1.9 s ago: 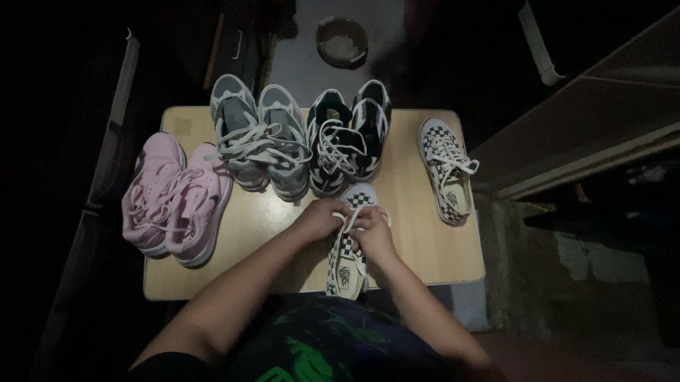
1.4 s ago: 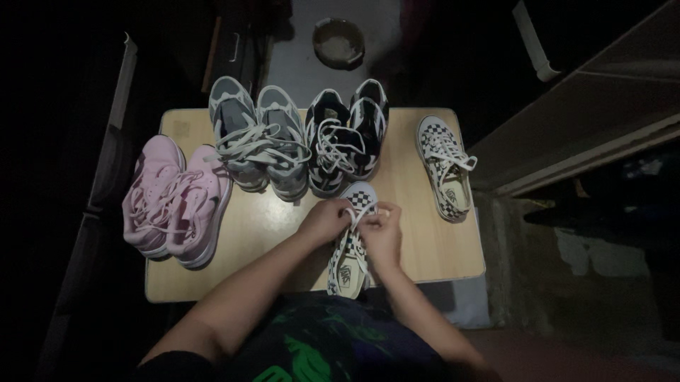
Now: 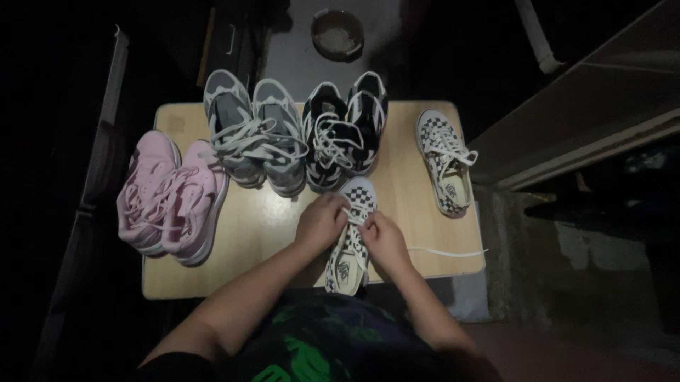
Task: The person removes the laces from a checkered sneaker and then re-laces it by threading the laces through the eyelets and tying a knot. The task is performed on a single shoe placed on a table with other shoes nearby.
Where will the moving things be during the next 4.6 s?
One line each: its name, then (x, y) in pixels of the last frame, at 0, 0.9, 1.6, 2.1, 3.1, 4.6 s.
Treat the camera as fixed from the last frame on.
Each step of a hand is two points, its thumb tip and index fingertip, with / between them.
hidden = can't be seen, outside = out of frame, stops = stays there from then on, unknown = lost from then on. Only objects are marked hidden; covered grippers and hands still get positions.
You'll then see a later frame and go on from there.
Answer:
black-and-white checkered sneaker: (352, 237) (353, 238) (352, 238) (351, 233) (321, 254) (373, 267)
white shoelace: (358, 221) (361, 231) (357, 219) (356, 218) (325, 234) (400, 232)
left hand: (344, 212)/(346, 206) (345, 226)/(354, 215) (338, 227)/(336, 205) (343, 258)/(340, 230) (317, 266)/(323, 253) (405, 224)/(408, 219)
right hand: (360, 229)/(368, 228) (373, 242)/(375, 238) (365, 239)/(376, 209) (366, 236)/(370, 215) (335, 253)/(341, 234) (402, 253)/(417, 231)

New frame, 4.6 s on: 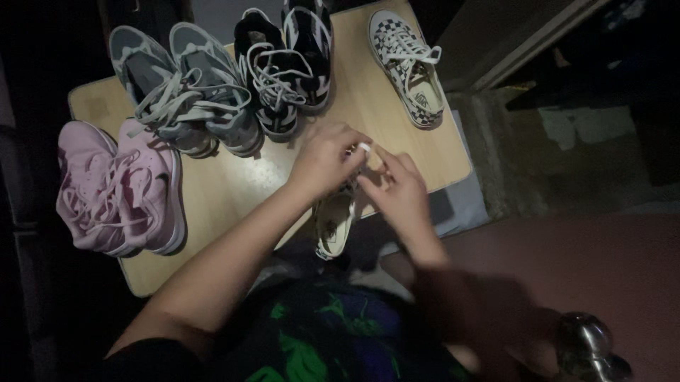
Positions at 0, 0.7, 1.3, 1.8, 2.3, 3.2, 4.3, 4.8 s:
black-and-white checkered sneaker: (337, 204) (341, 192) stops
white shoelace: (358, 159) (354, 155) (344, 169) (340, 169) (340, 170) (336, 170) (339, 177) (339, 178)
left hand: (360, 149)/(363, 142) (312, 128)/(321, 155) (325, 143)/(348, 164) (303, 135)/(345, 160) (314, 143)/(343, 164) (334, 179)/(325, 169) (323, 204)/(318, 168) (325, 190)/(318, 188)
right hand: (365, 181)/(377, 154) (417, 187)/(420, 181) (373, 177)/(376, 171) (375, 182)/(381, 177) (359, 178)/(365, 176) (347, 188)/(357, 184) stops

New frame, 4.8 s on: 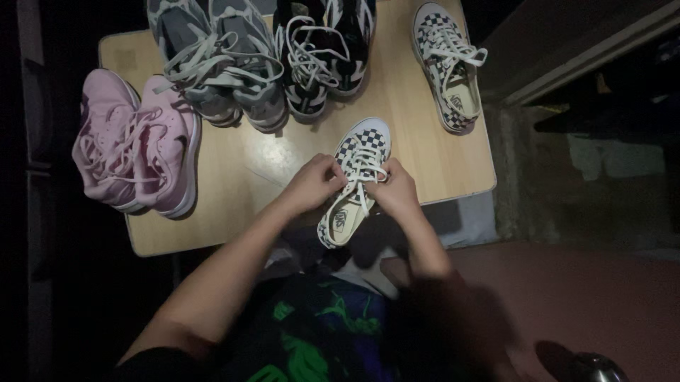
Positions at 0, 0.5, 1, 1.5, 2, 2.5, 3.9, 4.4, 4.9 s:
white shoelace: (361, 168) (354, 169) (350, 169) (366, 166) (365, 160) (369, 163) (354, 161) stops
left hand: (346, 178)/(338, 175) (317, 165)/(313, 174) (312, 151)/(307, 155) (358, 182)/(351, 155) (338, 184)/(330, 176) (368, 185)/(364, 172) (325, 173)/(324, 168) (299, 162)/(299, 154) (322, 162)/(329, 156)
right hand: (368, 184)/(381, 178) (370, 183)/(383, 168) (357, 187)/(363, 155) (376, 180)/(384, 167) (387, 177)/(392, 169) (377, 173)/(379, 170) (375, 153)/(382, 153) (393, 142)/(393, 149) (386, 148)/(369, 180)

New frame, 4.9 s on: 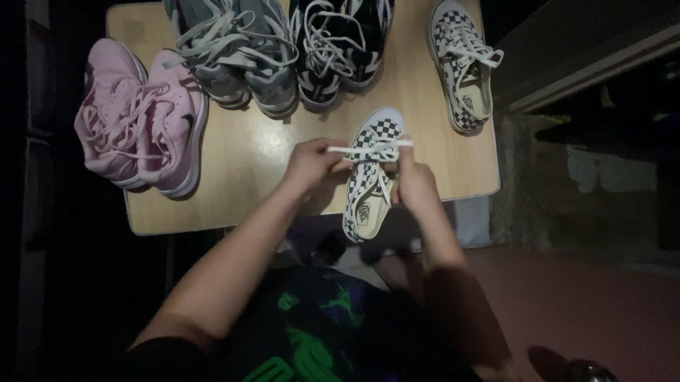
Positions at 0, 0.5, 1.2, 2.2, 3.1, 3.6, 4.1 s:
white shoelace: (371, 152) (372, 157) (376, 154) (393, 162) (388, 155) (385, 152) (385, 164)
left hand: (340, 153)/(347, 147) (358, 160)/(359, 151) (371, 165)/(364, 158) (373, 161)/(367, 161) (370, 164)/(377, 156) (376, 185)/(371, 151) (368, 170)/(362, 157)
right hand: (407, 143)/(385, 174) (373, 178)/(378, 172) (368, 176)/(375, 173) (430, 196)/(443, 182) (381, 180)/(386, 171) (376, 178)/(381, 177) (419, 186)/(420, 181)

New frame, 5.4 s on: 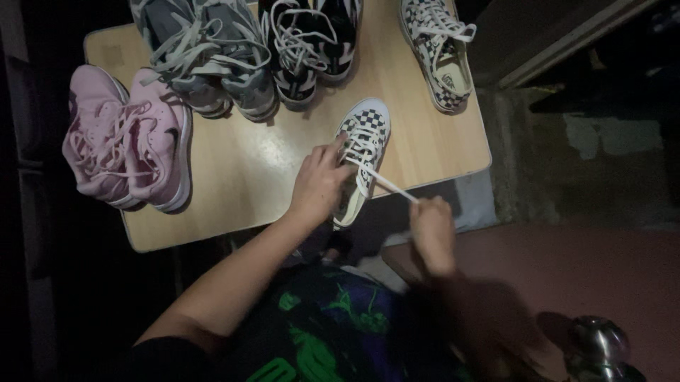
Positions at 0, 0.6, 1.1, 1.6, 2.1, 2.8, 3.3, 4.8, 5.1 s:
white shoelace: (371, 170) (376, 154) (377, 154) (373, 153) (363, 157) (346, 171) (351, 160) (351, 154) (355, 147)
left hand: (342, 178)/(355, 165) (353, 178)/(356, 168) (355, 180)/(357, 170) (358, 183)/(356, 174) (340, 172)/(336, 169) (263, 172)/(255, 164) (331, 175)/(320, 166) (335, 168)/(334, 127) (336, 167)/(338, 130)
right hand: (413, 202)/(418, 207) (388, 171)/(387, 170) (391, 168)/(390, 170) (378, 175)/(376, 173) (352, 188)/(372, 185) (365, 179)/(385, 170) (365, 183)/(378, 174) (354, 134)/(356, 141) (380, 116)/(379, 135)

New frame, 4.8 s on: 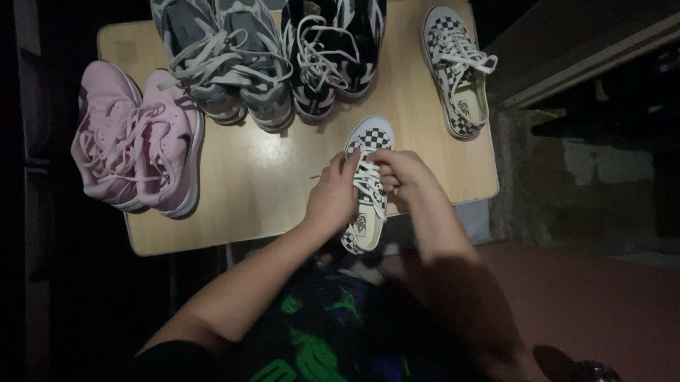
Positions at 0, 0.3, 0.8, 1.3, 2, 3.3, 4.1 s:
white shoelace: (369, 175) (375, 171) (430, 153) (445, 161) (407, 64) (379, 165) (378, 165)
left hand: (354, 190)/(355, 150) (355, 189)/(360, 152) (345, 188)/(352, 154) (406, 166)/(400, 153) (399, 43)/(414, 45) (371, 172)/(375, 164) (370, 177)/(373, 166)
right hand: (374, 156)/(375, 162) (402, 142)/(401, 161) (559, 132)/(536, 148) (527, 177)/(529, 174) (475, 183)/(470, 176) (397, 171)/(396, 167) (396, 173)/(408, 165)

